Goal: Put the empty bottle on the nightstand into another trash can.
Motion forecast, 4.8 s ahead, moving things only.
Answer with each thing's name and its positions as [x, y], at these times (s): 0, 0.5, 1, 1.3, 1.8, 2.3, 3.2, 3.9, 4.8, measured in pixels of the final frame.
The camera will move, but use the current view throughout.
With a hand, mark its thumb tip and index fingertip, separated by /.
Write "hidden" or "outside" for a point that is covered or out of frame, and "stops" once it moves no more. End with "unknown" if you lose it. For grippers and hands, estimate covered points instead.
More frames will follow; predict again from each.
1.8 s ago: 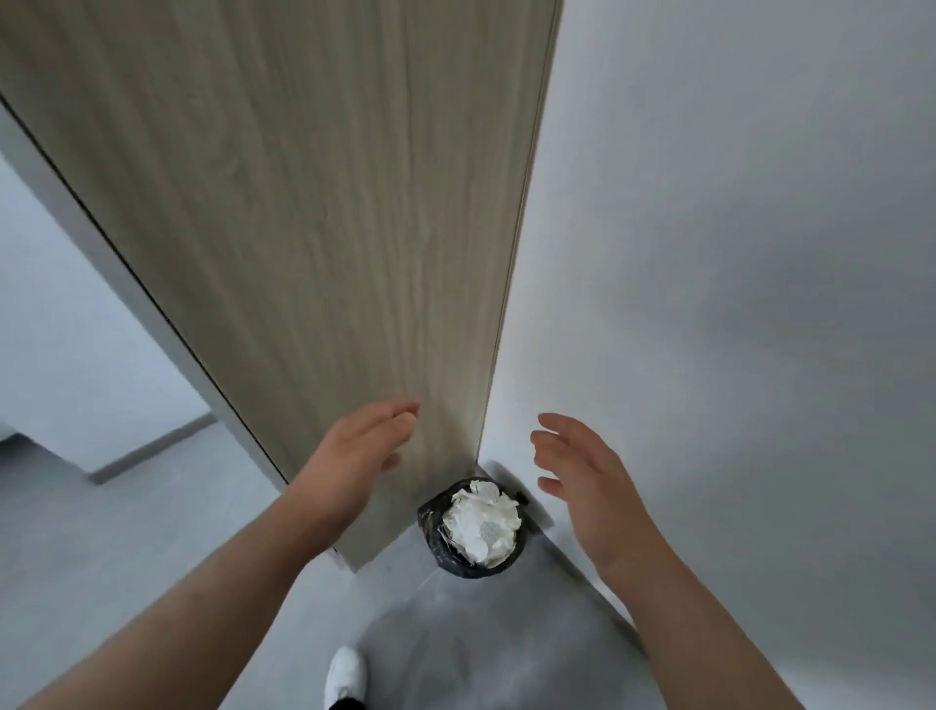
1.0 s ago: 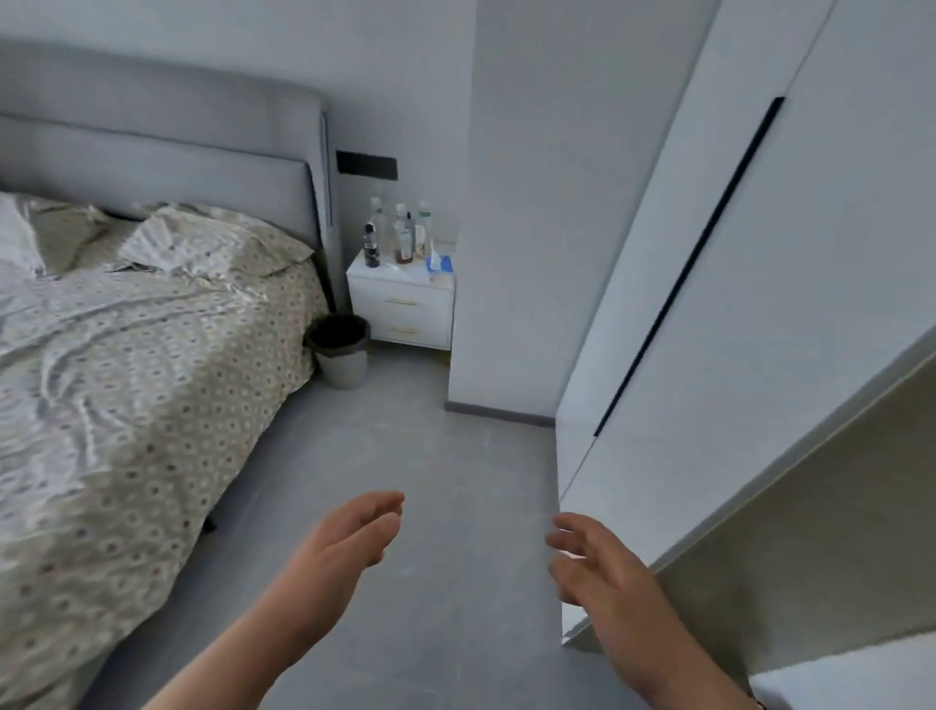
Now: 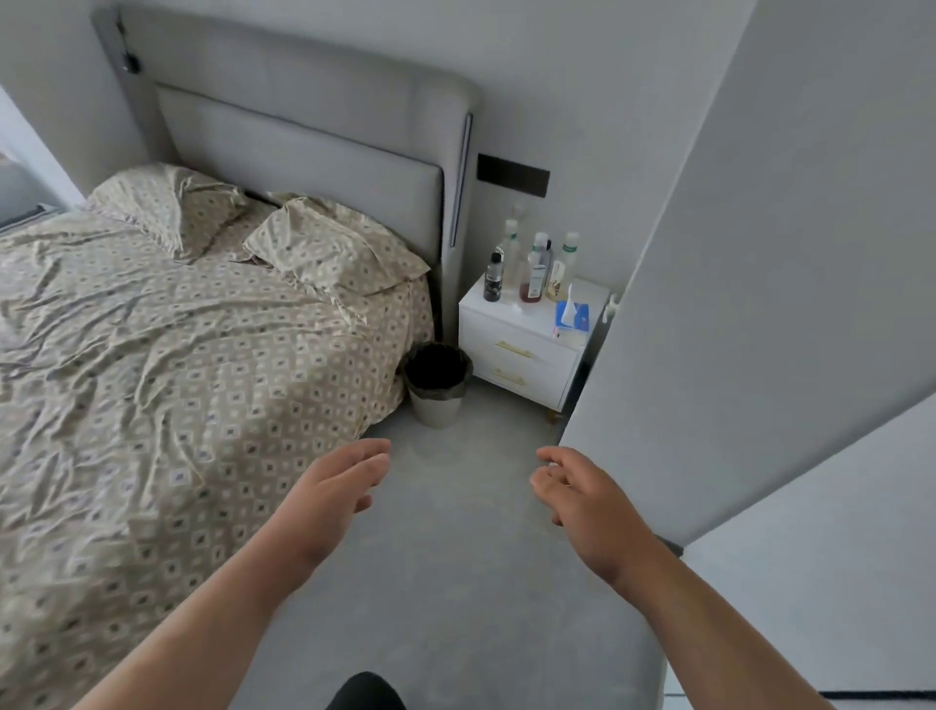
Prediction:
empty clear bottle with white cap: [507, 252] [507, 252] [507, 252] [507, 252] [507, 252] [507, 252] [495, 203] [435, 214] [428, 343]
white-capped bottle with reddish tea: [535, 271] [535, 271] [535, 271] [535, 271] [535, 271] [533, 266] [537, 259] [500, 248] [450, 345]
left hand: [384, 459]/[397, 442] [412, 276]/[421, 268] [448, 202]/[455, 194] [468, 191]/[472, 191] [501, 204]/[500, 202] [518, 229]/[513, 221] [501, 187]/[495, 174] [440, 198]/[437, 182] [430, 337]/[425, 330]
right hand: [532, 472]/[531, 448] [517, 283]/[520, 279] [525, 207]/[526, 206] [533, 195]/[535, 199] [547, 220]/[552, 221] [535, 234]/[545, 232] [536, 237]/[540, 232] [496, 224]/[502, 217] [448, 337]/[456, 331]

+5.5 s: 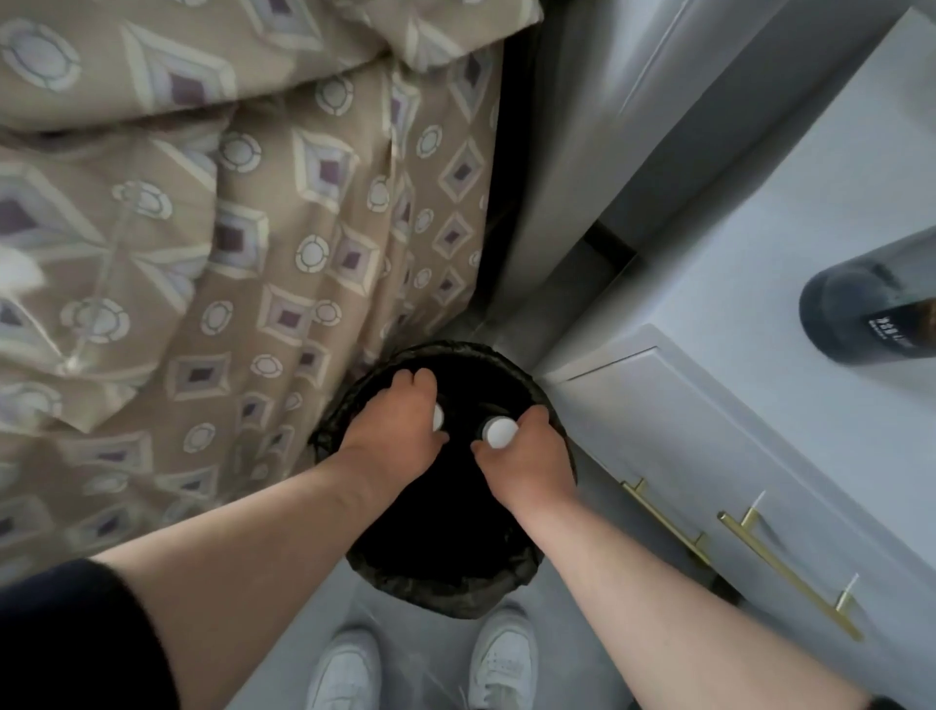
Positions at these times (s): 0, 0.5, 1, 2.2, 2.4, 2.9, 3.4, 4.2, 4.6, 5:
dark bottle with black cap: [875, 305] [875, 305] [875, 305] [607, 294] [617, 299] [554, 288] [375, 400] [410, 461] [412, 462] [402, 471]
white-capped bottle with yellow residue: outside outside outside outside outside outside [639, 465] [466, 489] [459, 488] [454, 489]
left hand: [447, 430]/[425, 393] [447, 432]/[427, 391] [457, 354]/[431, 328] unknown
right hand: [480, 434]/[514, 418] [472, 434]/[505, 416] [543, 398]/[561, 360] unknown

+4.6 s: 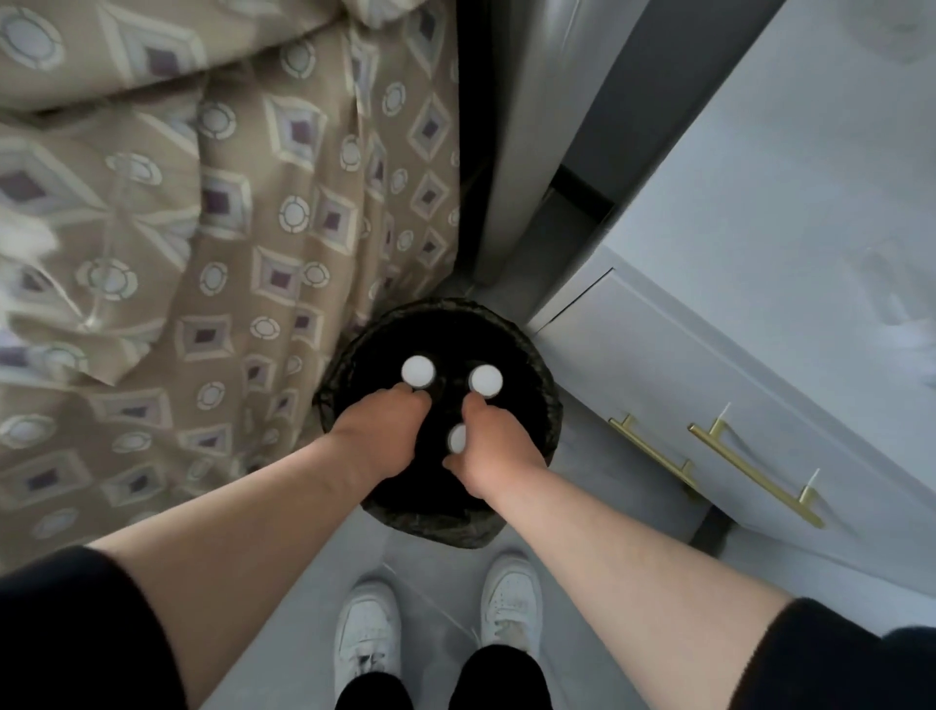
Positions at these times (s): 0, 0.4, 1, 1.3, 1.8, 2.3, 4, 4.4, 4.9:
tall clear bottle with green label: [885, 26] [885, 26] [885, 26] [885, 26] [885, 26] [885, 26] outside [676, 55] [356, 341]
small clear spray bottle: [899, 307] [899, 307] [899, 307] [899, 307] [899, 307] [899, 307] outside outside [562, 382]
left hand: [409, 435]/[414, 415] [395, 435]/[402, 415] [393, 432]/[400, 418] [395, 429]/[404, 415] [436, 372]/[420, 380] outside outside unknown
right hand: [446, 452]/[461, 420] [445, 454]/[454, 419] [445, 463]/[464, 422] [443, 443]/[468, 401] [605, 395]/[580, 349] outside outside outside [567, 425]/[573, 413]

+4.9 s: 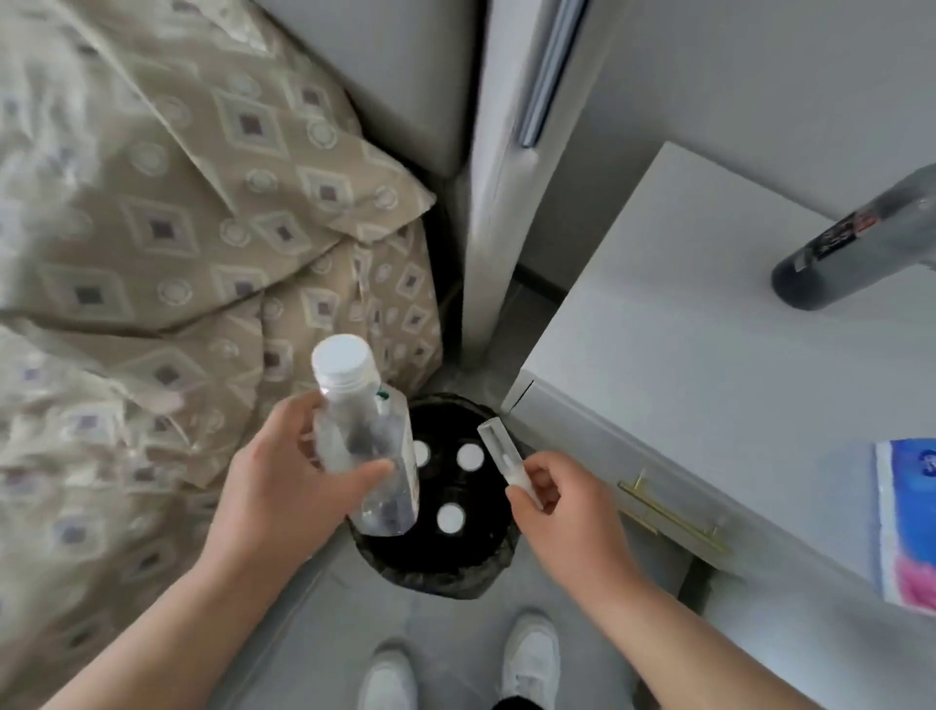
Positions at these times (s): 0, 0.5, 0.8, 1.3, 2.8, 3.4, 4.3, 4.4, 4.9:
tall clear bottle with green label: [366, 439] [415, 463] [427, 466] [438, 475] [424, 469] stops
small clear spray bottle: [507, 460] [503, 458] [496, 463] [480, 485] hidden hidden hidden hidden hidden
dark bottle with black cap and red logo: [856, 244] [856, 244] [856, 244] [856, 244] [856, 244] [833, 236] [683, 304] [627, 329] [460, 473]
left hand: [390, 467]/[343, 401] [436, 447]/[410, 430] [457, 455]/[421, 422] [416, 464]/[387, 440] [692, 386]/[617, 267] [690, 384]/[611, 266] [503, 393]/[504, 350] [447, 427]/[448, 395] [374, 513]/[351, 480]
right hand: [509, 491]/[510, 482] [506, 480]/[506, 476] [504, 478]/[499, 474] [490, 491]/[487, 493] outside outside [781, 226]/[851, 181] [706, 268]/[751, 224] [452, 455]/[457, 431]

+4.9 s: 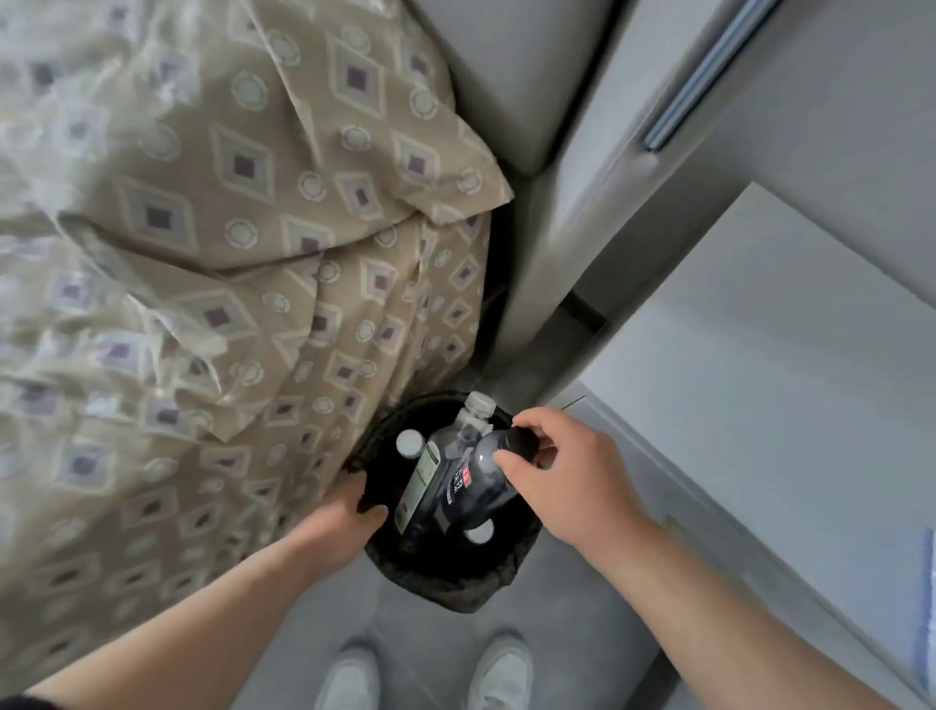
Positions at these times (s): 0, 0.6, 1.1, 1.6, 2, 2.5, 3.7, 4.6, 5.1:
dark bottle with black cap and red logo: [486, 477] [488, 493] [486, 495] [486, 498] hidden hidden hidden hidden hidden
left hand: [386, 502]/[366, 464] [383, 498]/[362, 467] [385, 499]/[362, 468] [386, 501]/[363, 470] [384, 469]/[379, 447] [361, 475]/[370, 476] [201, 456]/[252, 417] unknown
right hand: [494, 456]/[503, 433] [494, 445]/[503, 425] [492, 440]/[514, 405] [499, 450]/[534, 424] [551, 474]/[575, 458] [534, 510]/[529, 513] [703, 547]/[693, 532] unknown

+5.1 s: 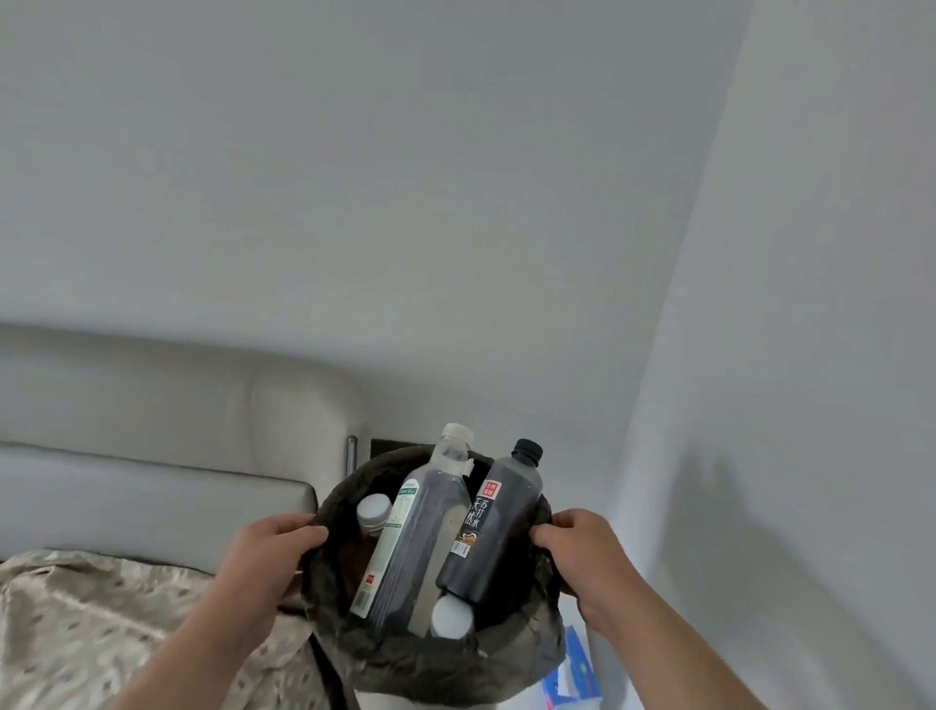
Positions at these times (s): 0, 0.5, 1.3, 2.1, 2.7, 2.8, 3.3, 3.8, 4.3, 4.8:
left hand: [324, 537]/[336, 533] [396, 522]/[405, 518] unknown
right hand: [534, 543]/[537, 538] [635, 695]/[644, 682] unknown

